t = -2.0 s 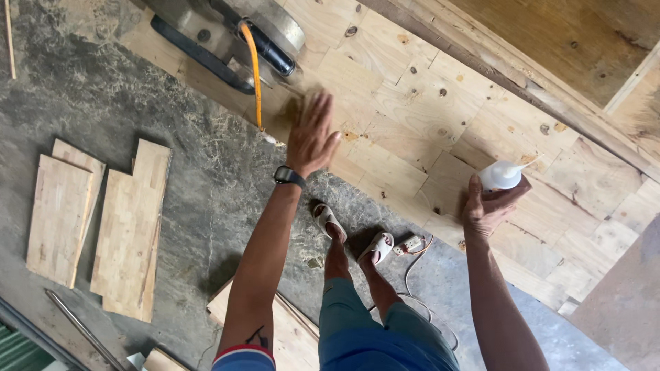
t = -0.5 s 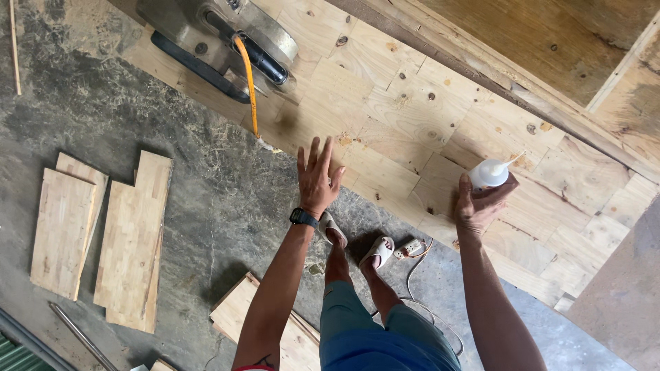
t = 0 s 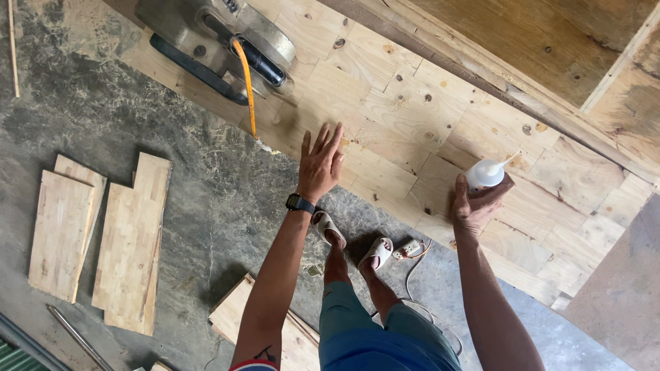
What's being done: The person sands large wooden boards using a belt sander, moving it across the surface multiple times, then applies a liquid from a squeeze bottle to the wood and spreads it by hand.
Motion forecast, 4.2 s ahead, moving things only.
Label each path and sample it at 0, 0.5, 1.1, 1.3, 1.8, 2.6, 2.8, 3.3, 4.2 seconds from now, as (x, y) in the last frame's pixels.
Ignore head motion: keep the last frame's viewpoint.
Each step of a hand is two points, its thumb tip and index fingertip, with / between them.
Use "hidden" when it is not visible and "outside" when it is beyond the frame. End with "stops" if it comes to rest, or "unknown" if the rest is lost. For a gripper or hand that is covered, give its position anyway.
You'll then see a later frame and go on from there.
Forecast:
white squeeze bottle: (485, 174) (483, 174) (480, 173) (505, 183) outside (374, 220) (295, 186) outside outside
grey belt sander: (212, 41) (212, 41) (212, 41) (212, 41) (212, 41) (212, 41) (212, 41) (211, 22) (198, 21)
left hand: (341, 152)/(342, 124) (341, 157)/(334, 126) (341, 164)/(347, 142) (353, 183)/(357, 163) (346, 176)/(338, 177) (373, 231)/(366, 193) (316, 195)/(296, 175) outside outside
right hand: (459, 176)/(494, 171) (459, 175)/(492, 172) (454, 177)/(487, 169) (477, 178)/(517, 176) (652, 271)/outside (368, 225)/(389, 206) (306, 195)/(320, 193) (278, 95)/(283, 79) (245, 85)/(252, 63)

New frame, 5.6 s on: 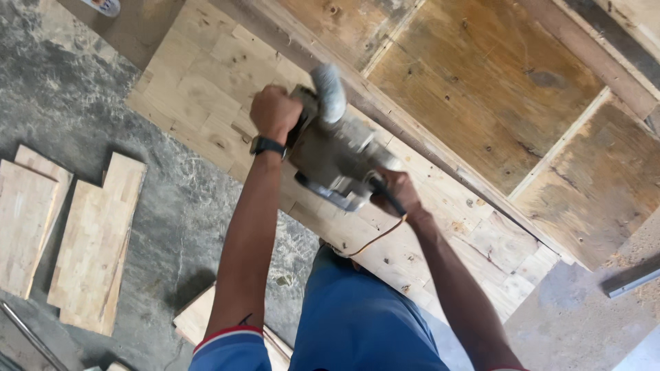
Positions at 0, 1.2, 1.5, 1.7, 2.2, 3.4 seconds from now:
grey belt sander: (335, 155) (275, 198) (263, 188) (276, 203) (319, 241) (288, 169)
left hand: (290, 104)/(288, 111) (218, 151)/(226, 156) (206, 137)/(208, 149) (221, 150)/(228, 161) (267, 186)/(270, 191) (247, 106)/(247, 114)
right hand: (370, 199)/(374, 183) (318, 219)/(308, 212) (303, 220)/(296, 202) (320, 218)/(309, 215) (363, 265)/(362, 250) (321, 204)/(312, 179)

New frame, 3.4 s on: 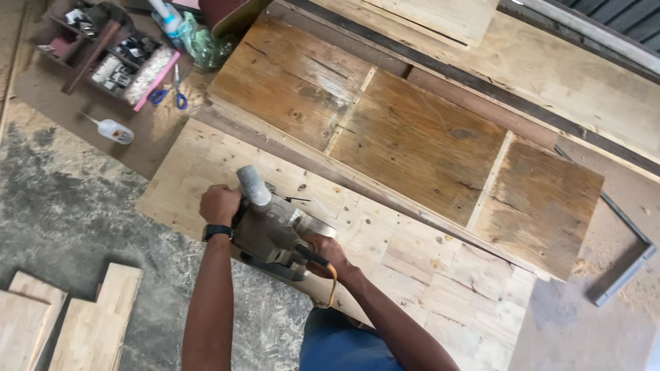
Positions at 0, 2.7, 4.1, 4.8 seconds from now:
grey belt sander: (273, 235) (288, 177) (288, 177) hidden
metal try square: (648, 247) (655, 244) (647, 264) (647, 264)
reddish-brown wooden plank: (483, 107) (483, 107) (483, 107) (510, 81)
left hand: (236, 192)/(236, 199) (401, 228)/(385, 217) (414, 97)/(404, 86) (408, 77)/(399, 87)
right hand: (309, 266)/(298, 244) (601, 276)/(608, 288) (624, 307)/(640, 310) (521, 144)/(548, 155)

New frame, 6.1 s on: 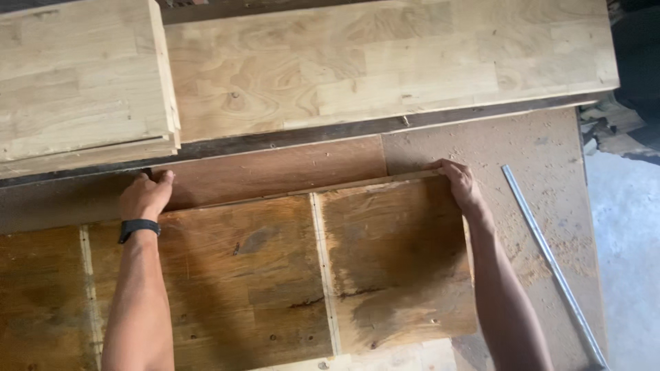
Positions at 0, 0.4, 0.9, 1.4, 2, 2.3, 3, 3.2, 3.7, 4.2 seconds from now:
reddish-brown wooden plank: (273, 171) (275, 174) (275, 175) (294, 180) (389, 155) (445, 148) (443, 145) (451, 147) stops
brown stained panel with two pale grooves: (211, 289) (216, 291) (211, 296) (217, 303) (208, 278) stops
left hand: (171, 174)/(150, 187) (173, 174)/(151, 185) (171, 173)/(150, 183) (187, 178)/(174, 193) (303, 171)/(290, 176) (363, 168)/(348, 175) (369, 168)/(357, 169) (366, 167)/(361, 170) (370, 170)/(359, 168) (364, 165)/(361, 173)
right hand: (438, 164)/(424, 163) (444, 174)/(425, 170) (431, 181)/(415, 177) (438, 182)/(424, 184) (485, 161)/(517, 153) (535, 140)/(578, 145) (549, 134)/(565, 132) (558, 122)/(589, 132) (558, 126)/(562, 130) (568, 121)/(565, 131)

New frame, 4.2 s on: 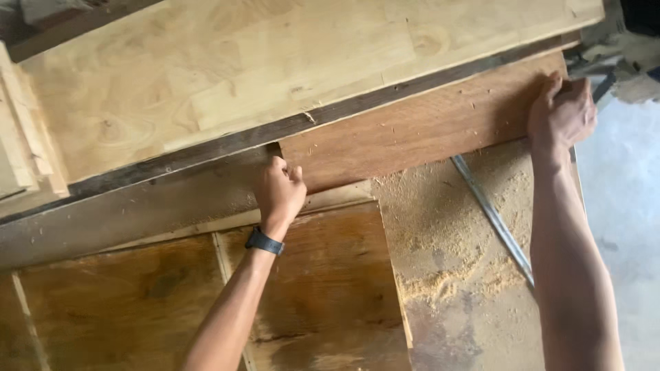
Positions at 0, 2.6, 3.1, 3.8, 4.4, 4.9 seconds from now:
reddish-brown wooden plank: (423, 126) outside outside stops
brown stained panel with two pale grooves: (155, 309) (171, 294) (181, 283) (175, 280) (164, 250) (164, 250)
left hand: (295, 168)/(290, 178) (175, 365)/outside (166, 342)/(189, 331) (161, 343)/(182, 351) outside outside
right hand: (560, 72)/(559, 85) outside (306, 345)/(289, 345) (305, 296)/(300, 291) (400, 360)/(434, 351) unknown

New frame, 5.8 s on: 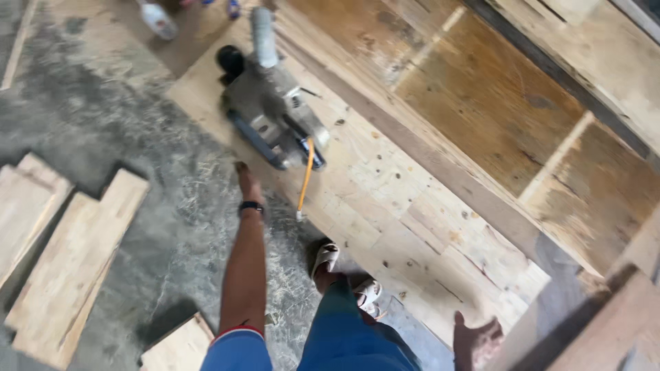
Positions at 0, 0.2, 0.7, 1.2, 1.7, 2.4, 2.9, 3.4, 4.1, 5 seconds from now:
grey belt sander: (270, 111) (270, 111) (274, 104) (276, 116) (291, 175) (315, 149) (357, 121) (369, 125) (325, 161) (382, 129)
left hand: (244, 164)/(234, 159) (231, 171)/(226, 167) (253, 56)/(245, 46) (241, 66)/(239, 67) (246, 127)/(248, 130) (270, 99)/(275, 104) (319, 68)/(316, 76) (336, 74)/(331, 80) (281, 111)/(285, 110) (341, 78)/(343, 85)
right hand: (454, 312)/(494, 316) (381, 256)/(399, 228) (296, 154)/(297, 130) (298, 164)/(301, 154) (317, 214)/(318, 200) (347, 190)/(348, 179) (385, 159)/(381, 152) (395, 167)/(392, 160) (349, 203)/(349, 187) (408, 171)/(412, 164)

